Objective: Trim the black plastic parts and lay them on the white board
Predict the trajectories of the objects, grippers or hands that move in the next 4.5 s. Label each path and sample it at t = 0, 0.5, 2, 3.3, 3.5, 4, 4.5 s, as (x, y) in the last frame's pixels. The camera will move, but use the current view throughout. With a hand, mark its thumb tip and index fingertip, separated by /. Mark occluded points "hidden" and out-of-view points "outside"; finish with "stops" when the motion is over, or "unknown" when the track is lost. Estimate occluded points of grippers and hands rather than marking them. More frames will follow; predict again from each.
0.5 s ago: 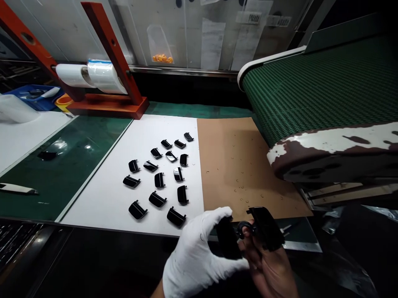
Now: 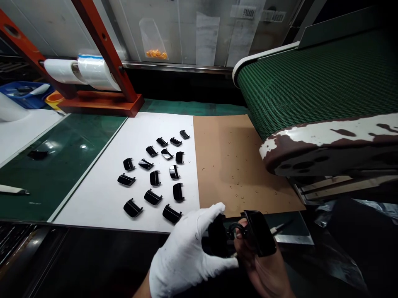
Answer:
glossy black plastic part: (217, 237) (217, 232) (227, 241) (243, 257) (245, 260) (244, 260) (239, 259)
glossy black plastic part: (260, 233) (259, 242) (269, 244) (291, 260) (294, 265) (291, 262) (280, 256)
black plastic sprue: (236, 231) (233, 233) (244, 239) (266, 252) (267, 257) (266, 255) (255, 251)
trimming knife with pale handle: (276, 229) (274, 237) (289, 245) (306, 257) (308, 261) (304, 256) (295, 257)
left hand: (239, 262)/(223, 207) (235, 253)/(228, 221) (257, 273)/(235, 246) (276, 294)/(253, 247) (275, 294)/(251, 256) (272, 291)/(246, 257) (265, 288)/(247, 249)
right hand: (247, 225)/(240, 225) (247, 242)/(241, 232) (260, 249)/(251, 242) (274, 262)/(270, 250) (276, 265)/(272, 256) (275, 261)/(268, 252) (267, 264)/(258, 250)

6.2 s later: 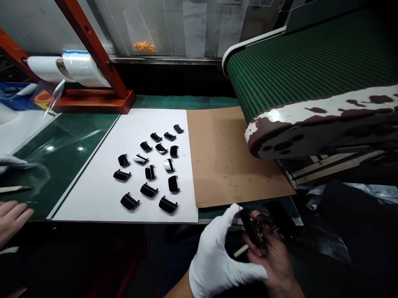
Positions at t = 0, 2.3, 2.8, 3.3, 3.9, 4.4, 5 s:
glossy black plastic part: (251, 230) (247, 252) (253, 232) (243, 236) (214, 184) stops
glossy black plastic part: (282, 221) hidden (285, 228) (315, 258) (252, 216) (239, 233) (232, 230)
black plastic sprue: (264, 222) hidden (268, 227) (269, 225) (270, 224) (254, 232) (243, 226)
trimming knife with pale handle: (243, 250) hidden hidden (300, 256) (281, 228) (266, 228) (267, 232)
left hand: (273, 282)/(237, 206) (263, 262)/(259, 236) (281, 258)/(264, 212) (256, 247)/(247, 219) (223, 207)/(216, 181) (259, 260)/(239, 205) (236, 237)/(230, 222)

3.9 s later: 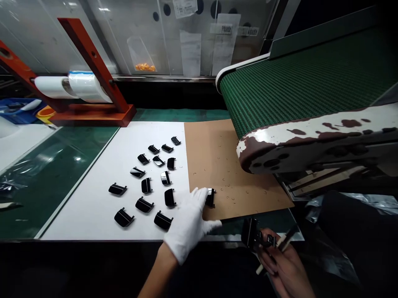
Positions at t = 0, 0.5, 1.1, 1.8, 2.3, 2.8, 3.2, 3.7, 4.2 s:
glossy black plastic part: (250, 233) (236, 252) (230, 248) (241, 272) (235, 252) (230, 240) (229, 253) (233, 268) (234, 270)
black plastic sprue: (269, 241) (252, 251) (241, 244) hidden hidden hidden hidden hidden hidden
trimming knife with pale handle: (279, 246) (265, 246) (265, 251) (258, 272) (272, 287) (274, 267) (275, 247) (251, 257) (249, 255)
left hand: (220, 223)/(213, 196) (259, 284)/(236, 220) (235, 256)/(228, 240) (265, 290)/(244, 242) (230, 249)/(232, 228) (252, 262)/(231, 212) (266, 284)/(246, 235) (266, 292)/(250, 245) outside/(252, 249)
right hand: (265, 238)/(258, 238) (246, 247)/(245, 258) (237, 245)/(234, 240) (247, 258)/(236, 264) (262, 262)/(253, 248) unknown

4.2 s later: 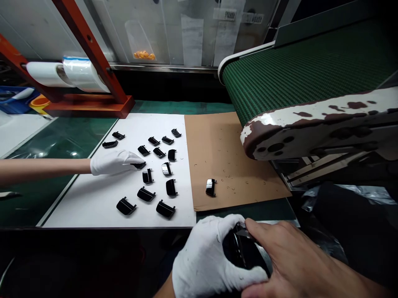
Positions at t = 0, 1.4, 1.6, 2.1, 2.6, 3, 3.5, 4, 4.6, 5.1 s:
glossy black plastic part: (236, 248) (234, 246) (235, 244) (239, 248) (237, 245) (235, 240) (233, 241) (233, 237) (235, 234) (237, 234)
trimming knife with pale handle: (250, 236) (248, 248) (247, 242) (248, 236) (246, 240) (247, 247) (247, 237) (248, 245) (265, 240) (282, 249)
left hand: (266, 273)/(253, 229) (260, 267)/(245, 228) (264, 271)/(248, 226) (267, 280)/(255, 231) (266, 276)/(250, 229) (262, 265)/(244, 221) (264, 270)/(248, 221) (264, 263)/(243, 214) (258, 247)/(240, 203) (258, 242)/(240, 204)
right hand: outside/(247, 246) (243, 292)/(249, 251) (242, 293)/(248, 248) outside/(247, 239) outside/(250, 248) (243, 289)/(250, 250) (242, 297)/(251, 244) (245, 286)/(253, 253) (247, 249)/(244, 245) (252, 246)/(253, 254)

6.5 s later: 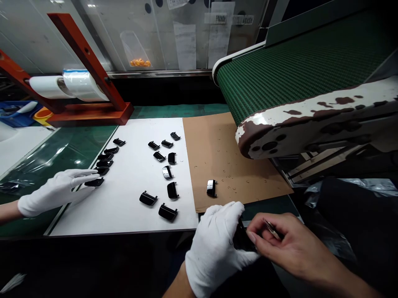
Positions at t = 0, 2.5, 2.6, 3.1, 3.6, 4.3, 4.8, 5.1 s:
glossy black plastic part: (211, 188) (213, 193) (221, 203) (238, 229) (240, 236) (238, 235) (222, 244) (213, 235)
glossy black plastic part: (242, 236) (151, 196) stops
glossy black plastic part: hidden hidden hidden hidden hidden (221, 175) (221, 175) (233, 181)
trimming knife with pale handle: (271, 229) (265, 234) (269, 223) (274, 226) (279, 227) (275, 226) (260, 195) (260, 212)
left hand: (261, 241)/(243, 207) (219, 206)/(214, 174) (231, 220)/(219, 178) (261, 263)/(240, 198) (266, 272)/(250, 200) (267, 268)/(242, 200) (246, 264)/(227, 209) (231, 253)/(217, 204)
right hand: (247, 234)/(254, 248) (253, 216)/(245, 216) (251, 214)/(247, 210) (246, 218)/(242, 214) (255, 223)/(250, 208) (261, 225)/(256, 219) (220, 178)/(222, 173) (240, 180)/(236, 188)

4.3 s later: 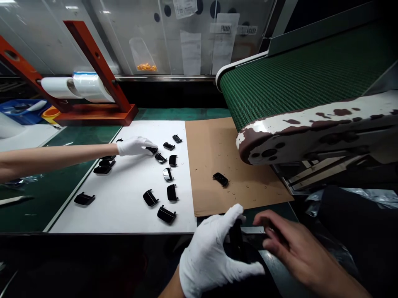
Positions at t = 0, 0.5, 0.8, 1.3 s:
glossy black plastic part: (236, 241) (219, 250) (212, 241) (229, 243)
glossy black plastic part: (221, 180) (221, 179) (233, 185) (304, 210)
trimming knife with pale handle: (274, 233) (260, 201) (259, 219) (317, 269)
left hand: (264, 276)/(241, 206) (243, 271)/(226, 213) (229, 258)/(217, 208) (239, 261)/(236, 212)
right hand: (259, 231)/(255, 226) (220, 182)/(222, 177) (240, 185)/(235, 193) (310, 220)/(303, 226)

